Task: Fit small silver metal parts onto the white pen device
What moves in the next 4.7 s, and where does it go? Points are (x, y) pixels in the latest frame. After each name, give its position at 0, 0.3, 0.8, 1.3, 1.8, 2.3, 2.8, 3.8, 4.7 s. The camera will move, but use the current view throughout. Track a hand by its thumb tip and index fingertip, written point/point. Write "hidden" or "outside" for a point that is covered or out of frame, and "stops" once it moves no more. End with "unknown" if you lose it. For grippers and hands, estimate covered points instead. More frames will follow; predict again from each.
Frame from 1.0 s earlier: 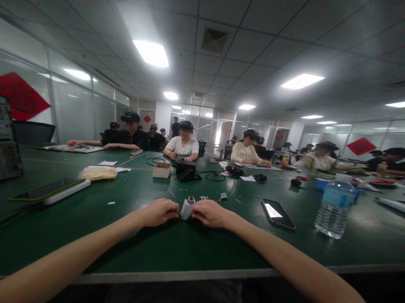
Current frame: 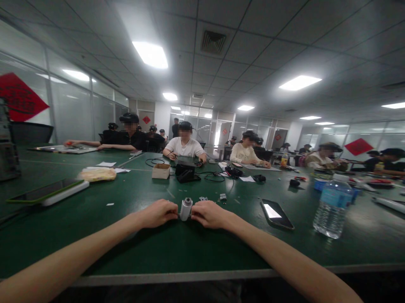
white pen device: (186, 210) (185, 209) (186, 210) (185, 210) (185, 212) (185, 211) (185, 212) (185, 237) (185, 237)

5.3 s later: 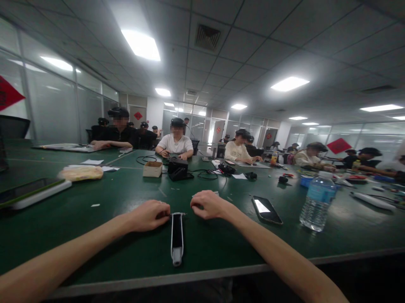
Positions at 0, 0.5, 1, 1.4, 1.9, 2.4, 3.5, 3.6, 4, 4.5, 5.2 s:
left hand: (168, 218)/(167, 220) (168, 218)/(167, 219) (168, 217)/(166, 219) (168, 218)/(166, 219) (168, 218)/(166, 220) (168, 219)/(166, 220) (177, 219)/(174, 221) (177, 219)/(175, 221) (177, 216)/(174, 221) (168, 214)/(170, 213) (163, 219)/(167, 217)
right hand: (195, 208)/(193, 209) (215, 194)/(211, 195) (219, 193)/(216, 195) (214, 199)/(212, 200) (213, 198)/(213, 199) (211, 199)/(213, 199) (178, 217)/(176, 217) (179, 217)/(177, 217) (179, 216)/(177, 215) (185, 208)/(183, 207) (188, 214)/(187, 213)

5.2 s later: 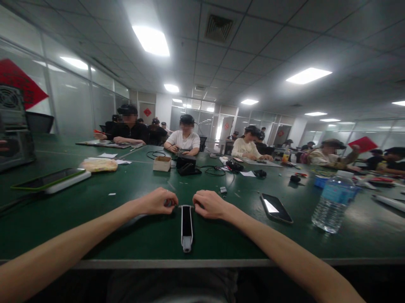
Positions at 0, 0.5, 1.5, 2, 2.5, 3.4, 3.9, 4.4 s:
right hand: (196, 206)/(195, 206) (195, 209)/(195, 209) (195, 211)/(195, 211) (195, 212)/(195, 211) (195, 211)/(195, 211) (211, 189)/(212, 188) (227, 192)/(224, 186) unknown

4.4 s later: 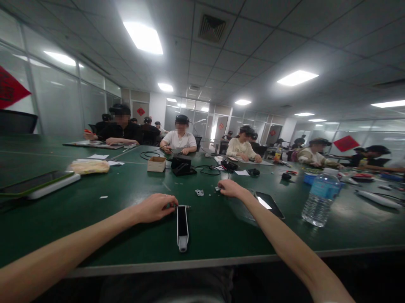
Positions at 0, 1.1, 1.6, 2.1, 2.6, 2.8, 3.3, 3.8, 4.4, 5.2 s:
small silver metal bracket: hidden (186, 199) (186, 198) (181, 199) (171, 193) (165, 196) (167, 208) stops
left hand: (173, 210)/(178, 208) (174, 211)/(178, 208) (167, 209)/(176, 203) (177, 202)/(176, 202) (172, 191)/(167, 198) (168, 194)/(163, 201) (169, 200)/(164, 208) stops

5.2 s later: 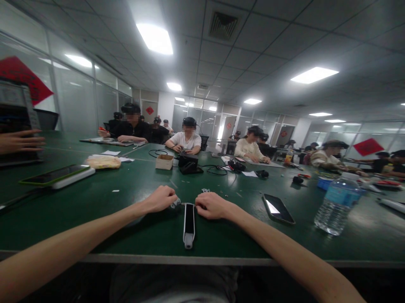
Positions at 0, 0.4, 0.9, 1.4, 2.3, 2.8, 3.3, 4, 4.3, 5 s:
small silver metal bracket: (206, 190) (206, 190) (206, 190) (206, 190) (206, 190) (207, 196) (200, 210) stops
left hand: (176, 196)/(172, 205) (176, 198)/(172, 207) (177, 201)/(170, 209) (178, 205)/(172, 213) stops
right hand: (197, 209)/(200, 211) (197, 209)/(200, 211) (197, 209)/(200, 211) (197, 208)/(200, 211) (218, 189)/(216, 187) (210, 194)/(208, 194) (202, 206)/(196, 204) (203, 206)/(197, 204) (199, 207)/(195, 202) (223, 187)/(220, 187)

